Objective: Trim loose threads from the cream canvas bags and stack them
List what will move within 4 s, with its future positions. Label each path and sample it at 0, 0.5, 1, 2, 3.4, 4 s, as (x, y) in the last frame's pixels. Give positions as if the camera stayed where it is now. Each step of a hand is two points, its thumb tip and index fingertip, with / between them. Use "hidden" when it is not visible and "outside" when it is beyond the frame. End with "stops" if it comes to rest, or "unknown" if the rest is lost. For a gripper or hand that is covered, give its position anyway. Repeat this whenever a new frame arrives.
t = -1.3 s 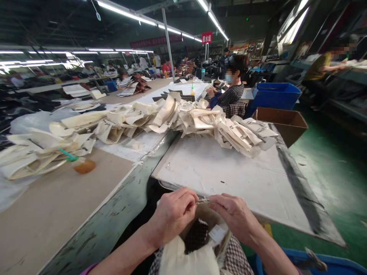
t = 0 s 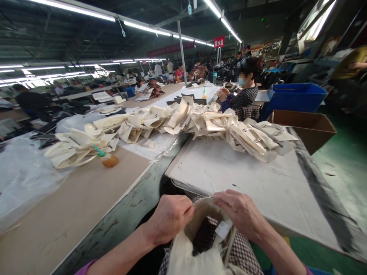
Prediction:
cream canvas bag: (202, 238) (205, 236) (203, 237) (209, 220) (217, 257) (216, 248)
left hand: (194, 206)/(188, 217) (199, 203)/(193, 213) (205, 200)/(202, 209) (197, 183)/(199, 188) (217, 222)/(222, 223) (218, 218)/(217, 217)
right hand: (217, 200)/(215, 207) (216, 200)/(213, 206) (212, 202)/(213, 214) (224, 208)/(212, 196) (235, 238)/(238, 244) (234, 232)/(235, 234)

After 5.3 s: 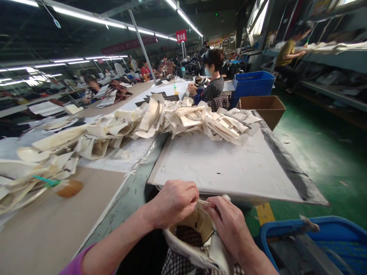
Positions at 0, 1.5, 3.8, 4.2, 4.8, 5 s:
cream canvas bag: (196, 237) (191, 238) (187, 239) (188, 252) (197, 262) (196, 255)
left hand: (195, 203)/(194, 206) (181, 210)/(189, 210) (174, 233)/(167, 237) (170, 229)/(162, 237) (173, 217)/(163, 236) (173, 214)/(163, 232)
right hand: (209, 205)/(208, 209) (198, 212)/(195, 221) unknown

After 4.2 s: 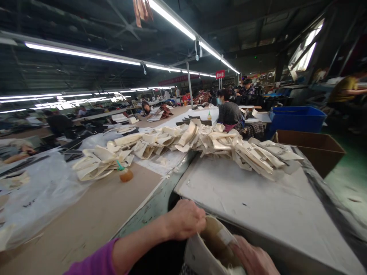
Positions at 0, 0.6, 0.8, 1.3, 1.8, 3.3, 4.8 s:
cream canvas bag: (212, 248) (221, 257) (219, 252) (221, 234) (225, 220) (223, 224) (222, 246)
left hand: (200, 222)/(193, 227) (204, 213)/(195, 224) (204, 211)/(195, 222) (209, 202)/(211, 209) (221, 196)/(224, 202) (219, 200)/(219, 206) (216, 215)/(218, 223)
right hand: (231, 245)/(225, 247) (232, 246)/(223, 237) (232, 242)/(227, 239) (234, 225)/(231, 227) (233, 212)/(231, 215) (238, 217)/(237, 216) (236, 231)/(238, 233)

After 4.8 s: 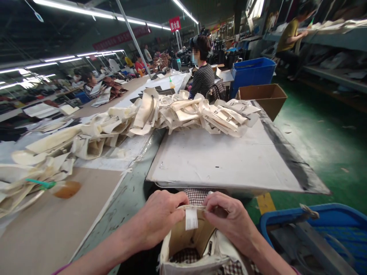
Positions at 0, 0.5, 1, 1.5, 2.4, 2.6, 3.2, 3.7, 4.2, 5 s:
cream canvas bag: (192, 244) (189, 237) (186, 227) (187, 222) (186, 238) (186, 243) (189, 247) (187, 245) (188, 233) (187, 235)
left hand: (181, 210)/(185, 218) (185, 204)/(186, 209) (192, 198)/(197, 197) (193, 201)/(198, 191) (195, 205)/(191, 209) (195, 204)/(195, 209) (191, 206)/(189, 212) (191, 202)/(188, 203) (191, 195)/(191, 201) (194, 199)/(190, 205)
right hand: (208, 214)/(209, 218) (205, 210)/(207, 213) (199, 200)/(200, 203) (199, 198)/(200, 200) (197, 201)/(202, 200) (198, 204)/(196, 208) (199, 200)/(195, 211) (199, 198)/(192, 203) (201, 195)/(196, 203) (201, 197)/(198, 209)

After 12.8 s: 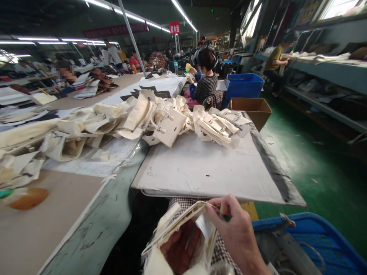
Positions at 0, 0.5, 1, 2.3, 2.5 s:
cream canvas bag: (181, 241) (179, 247) (165, 269) outside outside
right hand: (210, 206)/(220, 218) (211, 208)/(218, 214) (200, 212)/(197, 206) (200, 217)/(196, 212) (200, 218)/(194, 214)

